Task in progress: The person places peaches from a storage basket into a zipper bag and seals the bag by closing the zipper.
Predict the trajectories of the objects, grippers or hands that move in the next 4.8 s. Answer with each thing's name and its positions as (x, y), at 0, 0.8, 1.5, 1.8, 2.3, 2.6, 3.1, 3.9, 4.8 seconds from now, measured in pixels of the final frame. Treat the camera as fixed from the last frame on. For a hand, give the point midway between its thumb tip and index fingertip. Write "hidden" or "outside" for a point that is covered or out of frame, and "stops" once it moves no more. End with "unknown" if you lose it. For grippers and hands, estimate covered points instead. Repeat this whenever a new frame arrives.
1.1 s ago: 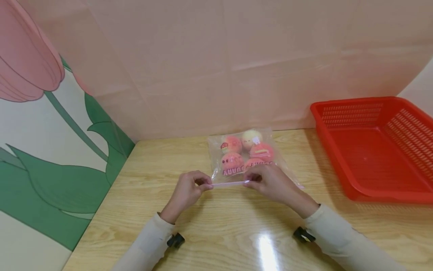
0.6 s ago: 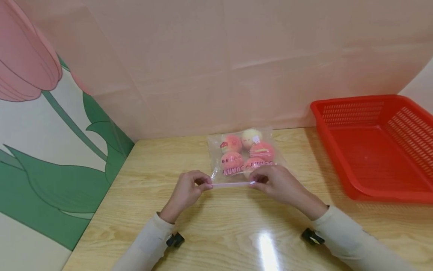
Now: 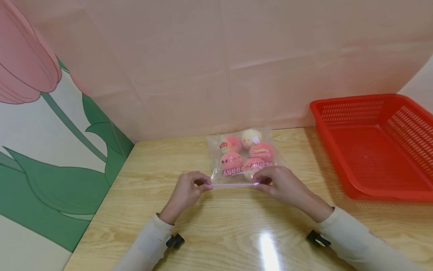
right hand: (262, 187) (268, 187) (274, 185) (274, 185) (277, 184) (280, 184) (282, 184) (288, 184) (293, 184)

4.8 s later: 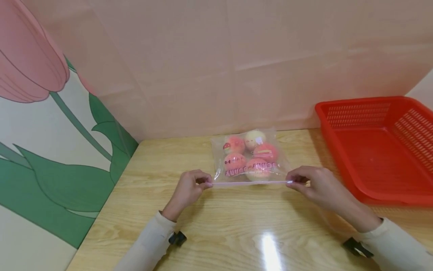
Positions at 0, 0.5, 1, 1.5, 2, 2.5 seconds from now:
left hand: (220, 184) (220, 184) (220, 184) (220, 184) (221, 195) unknown
right hand: (296, 185) (298, 185) (302, 185) (306, 187) (307, 197) unknown

